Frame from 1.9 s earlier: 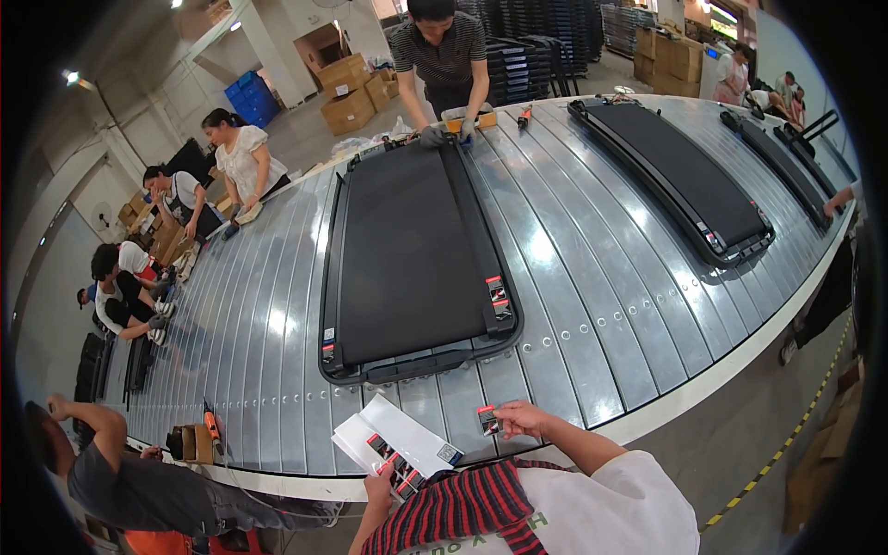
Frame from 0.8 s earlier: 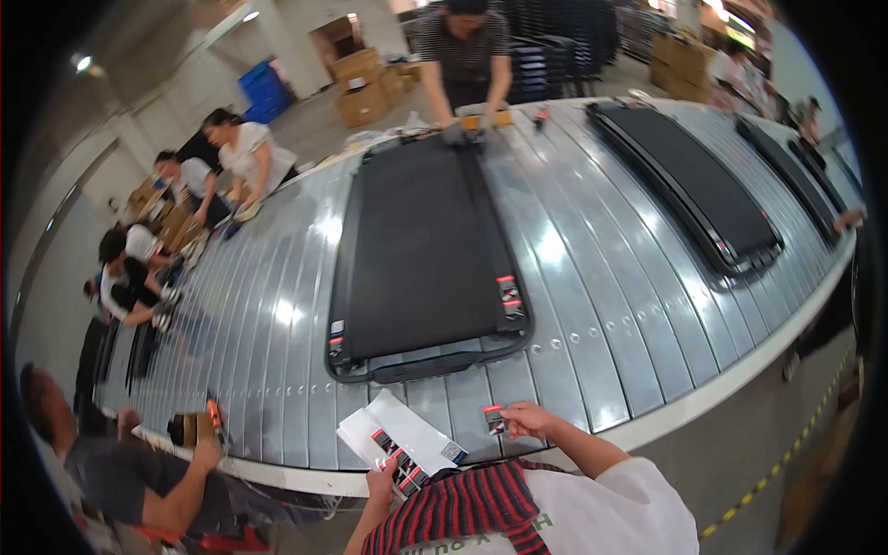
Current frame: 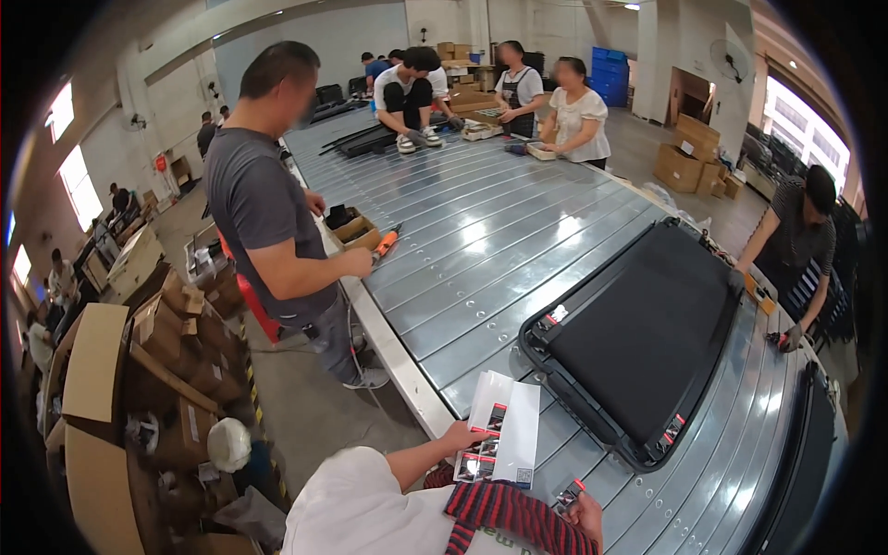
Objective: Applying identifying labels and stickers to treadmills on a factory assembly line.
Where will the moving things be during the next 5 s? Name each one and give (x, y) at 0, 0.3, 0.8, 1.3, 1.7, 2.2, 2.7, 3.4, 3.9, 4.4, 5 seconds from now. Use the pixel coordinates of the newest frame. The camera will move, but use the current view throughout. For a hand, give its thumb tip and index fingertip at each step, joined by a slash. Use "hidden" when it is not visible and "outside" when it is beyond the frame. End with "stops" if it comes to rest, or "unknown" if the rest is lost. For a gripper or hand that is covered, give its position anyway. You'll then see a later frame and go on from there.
white backing sheet of stickers: (499, 430) (500, 431) (502, 431) (502, 431) (502, 431) (501, 431) (501, 436) (460, 381) (460, 385) (460, 379) (459, 377)
small red and black sticker: (568, 497) (568, 494) (567, 495) (568, 494) (567, 494) (567, 493) (569, 493) (544, 470) stops
left hand: (487, 437)/(486, 430) (486, 437)/(486, 430) (486, 436)/(484, 430) (489, 432)/(488, 431) (486, 436)/(484, 431) (488, 436)/(487, 432) (487, 438)/(487, 435) (444, 384)/(444, 387) (445, 390)/(447, 392) (446, 385)/(446, 388) (444, 382)/(445, 385)
right hand: (584, 493)/(577, 502) (583, 492)/(578, 501) (583, 493)/(577, 501) (582, 494)/(577, 502) (582, 494)/(576, 499) (581, 495)/(575, 500) (584, 493)/(576, 502) (561, 467)/(548, 475) stops

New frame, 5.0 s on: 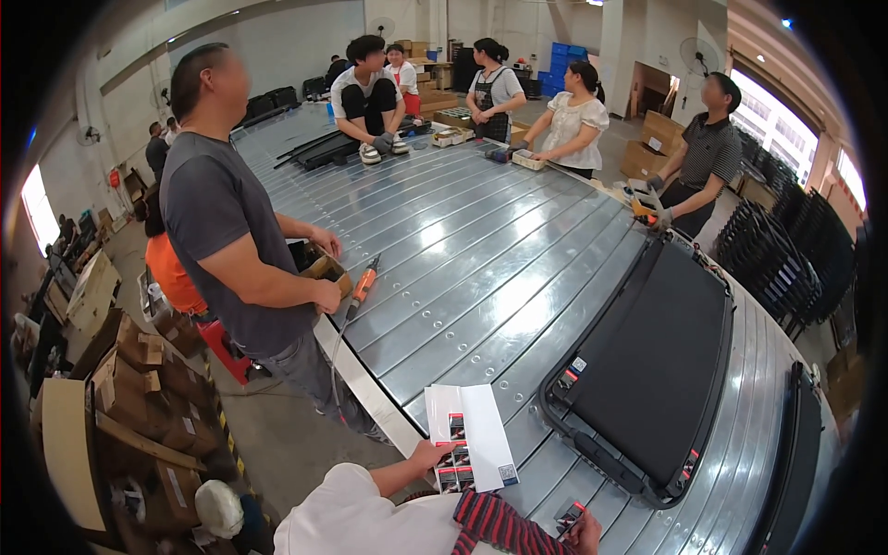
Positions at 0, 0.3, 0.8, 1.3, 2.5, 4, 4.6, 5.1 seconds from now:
white backing sheet of stickers: (469, 437) (470, 439) (471, 437) (472, 439) (472, 439) (467, 435) (463, 428) (460, 421)
small red and black sticker: (570, 518) (570, 518) (572, 515) (572, 514) (572, 514) (573, 512) (547, 501) (552, 496)
right hand: (590, 511)/(573, 522) (590, 510)/(579, 522) (591, 510)/(580, 521) (590, 512)/(573, 517) (588, 513)/(571, 518) (592, 507)/(579, 516) (561, 501)/(550, 512) (562, 502)/(553, 506)

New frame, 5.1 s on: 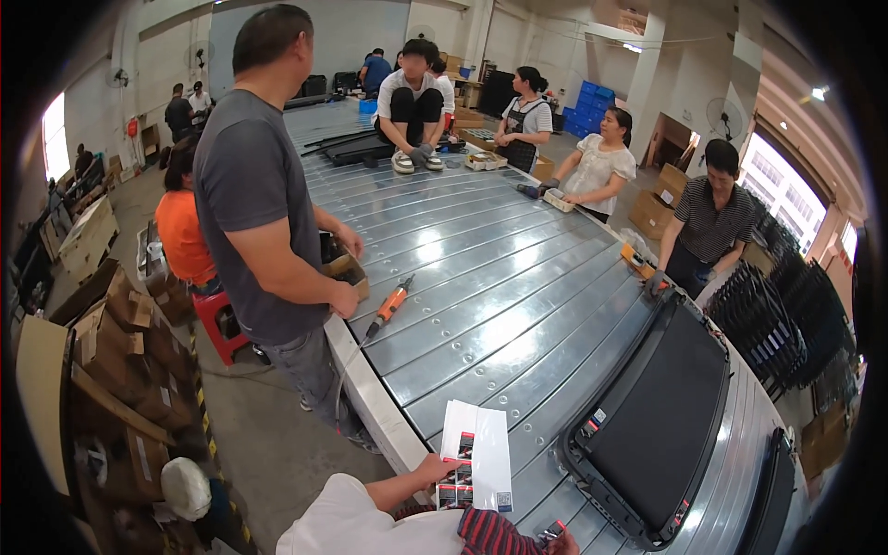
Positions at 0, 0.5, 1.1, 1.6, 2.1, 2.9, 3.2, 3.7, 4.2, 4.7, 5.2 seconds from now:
white backing sheet of stickers: (475, 455) (470, 452) (468, 449) (464, 445) (459, 441) (454, 435) (454, 431) (448, 425) (446, 423) (440, 417) (435, 413)
small red and black sticker: (551, 531) (545, 518) (544, 526) (549, 520) (540, 513) (538, 505) (539, 501) (532, 500) (528, 497) (520, 492) (514, 488)
left hand: (461, 464)/(458, 465) (458, 461)/(456, 461) (455, 457)/(454, 456) (451, 452)/(450, 452) (447, 447)/(445, 447) (442, 440)/(440, 443) (442, 436)/(438, 441) (436, 432)/(433, 433) (434, 429)/(432, 431) (429, 423)/(428, 426) (423, 420)/(421, 423)
right hand: (561, 538)/(550, 541) (561, 524)/(549, 532) (562, 527)/(550, 535) (561, 523)/(550, 527) (555, 514)/(546, 520) (554, 508)/(546, 517) (556, 502)/(546, 508) (551, 502)/(542, 509) (546, 499)/(537, 508) (538, 493)/(527, 502) (531, 495)/(519, 495)

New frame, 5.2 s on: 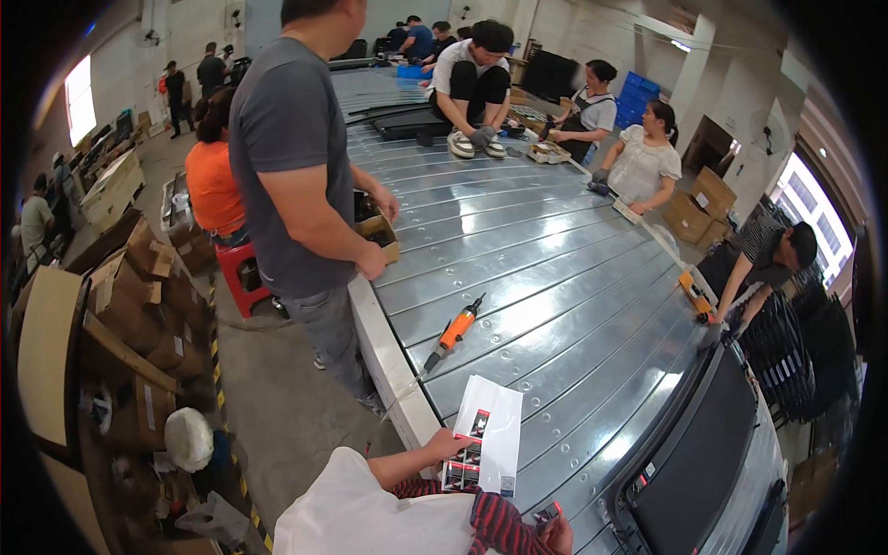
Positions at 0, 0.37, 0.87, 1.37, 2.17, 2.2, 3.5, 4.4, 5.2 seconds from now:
white backing sheet of stickers: (484, 436) (481, 432) (478, 426) (472, 422) (468, 412) (471, 410) (507, 439) (492, 424) (478, 409)
small red and black sticker: (545, 513) (543, 511) (538, 507) (533, 502) (527, 495) (527, 493) (549, 411) (535, 399) (521, 384)
left hand: (472, 443)/(467, 442) (468, 439)/(466, 439) (462, 431)/(461, 432) (457, 426)/(456, 428) (454, 414)/(453, 416) (456, 413)/(455, 414) (492, 433)/(484, 427) (300, 281)/(263, 261) (289, 186)/(265, 145)
right hand: (560, 522)/(549, 520) (558, 515)/(549, 521) (553, 510)/(543, 516) (550, 506)/(540, 512) (543, 498)/(533, 504) (544, 496)/(534, 502) (535, 449)/(555, 424) (524, 436)/(539, 414) (509, 419)/(524, 398)

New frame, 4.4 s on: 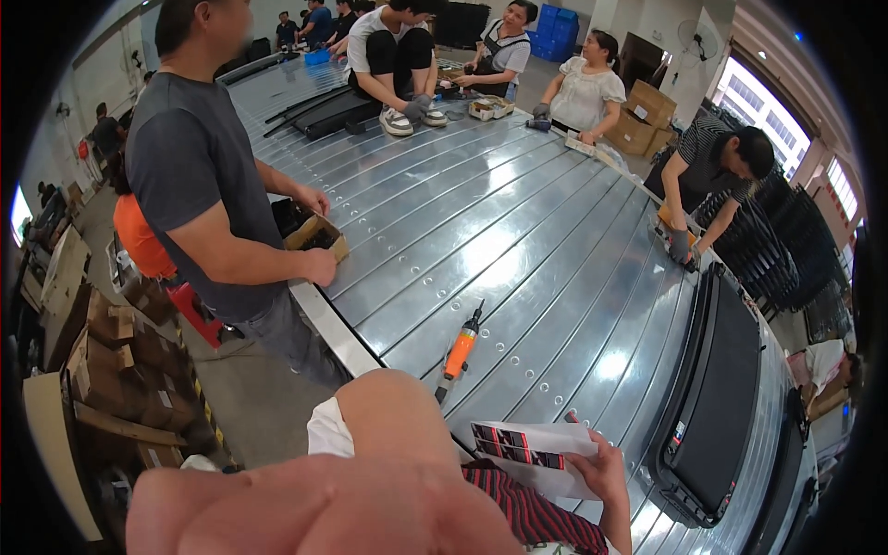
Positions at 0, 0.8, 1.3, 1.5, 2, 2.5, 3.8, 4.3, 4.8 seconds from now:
white backing sheet of stickers: (534, 455) (516, 444) (505, 439) (504, 439) (494, 433) (483, 427) (494, 403) (491, 401) (487, 406)
small red and black sticker: (572, 418) (553, 406) (544, 402) (542, 402) (528, 396) (516, 390) (529, 367) (524, 363) (544, 376)
left hand: outside (242, 551)/(141, 538) (186, 470)/(108, 435) (173, 455)/(101, 414) (144, 370)/(102, 327) (150, 299)/(128, 259) (405, 308)/(413, 246) (467, 404)/(471, 398) (465, 403)/(478, 392)
right hand: (570, 458)/(579, 432) (551, 446)/(559, 420) (542, 442)/(551, 416) (540, 442)/(549, 416) (528, 436)/(536, 410) (515, 429)/(526, 403) (524, 411)/(536, 381) (529, 409)/(537, 382) (551, 423)/(554, 386)

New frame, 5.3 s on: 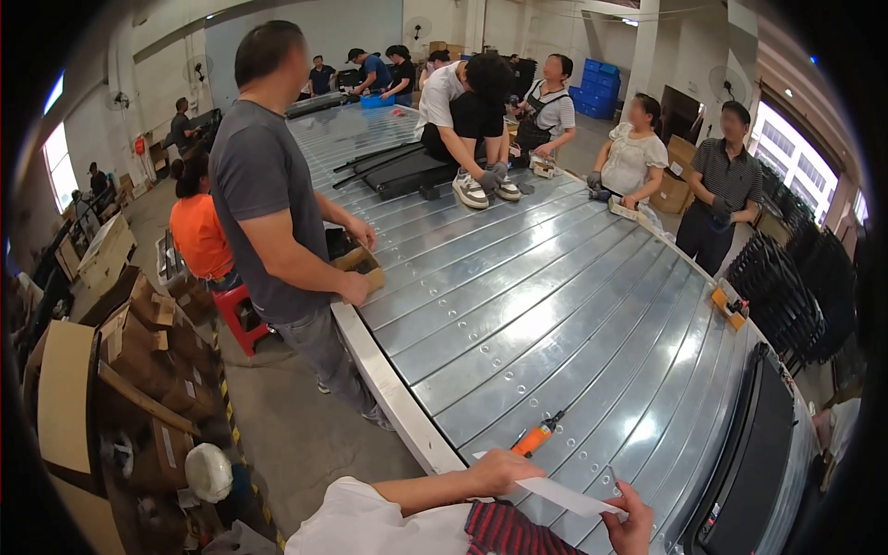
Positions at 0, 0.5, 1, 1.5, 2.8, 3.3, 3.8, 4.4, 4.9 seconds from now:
white backing sheet of stickers: (552, 490) (552, 480) (546, 483) (539, 489) (528, 478) (575, 546) stops
small red and black sticker: (613, 475) (607, 466) (593, 457) (583, 468) (589, 454) (614, 505) (592, 503) stops
left hand: (531, 478)/(541, 473) (530, 466)/(540, 462) (510, 474)/(523, 468) (499, 477)/(519, 471) (493, 461)/(514, 457) (536, 538)/(555, 534) (543, 549)/(551, 541) (539, 544)/(550, 539) (535, 540)/(545, 536)
right hand: (608, 514)/(618, 487) (597, 504)/(611, 472) (589, 501)/(601, 468) (574, 513)/(589, 480) (580, 497)/(592, 467) (614, 518)/(616, 512) (602, 505)/(597, 511) stops

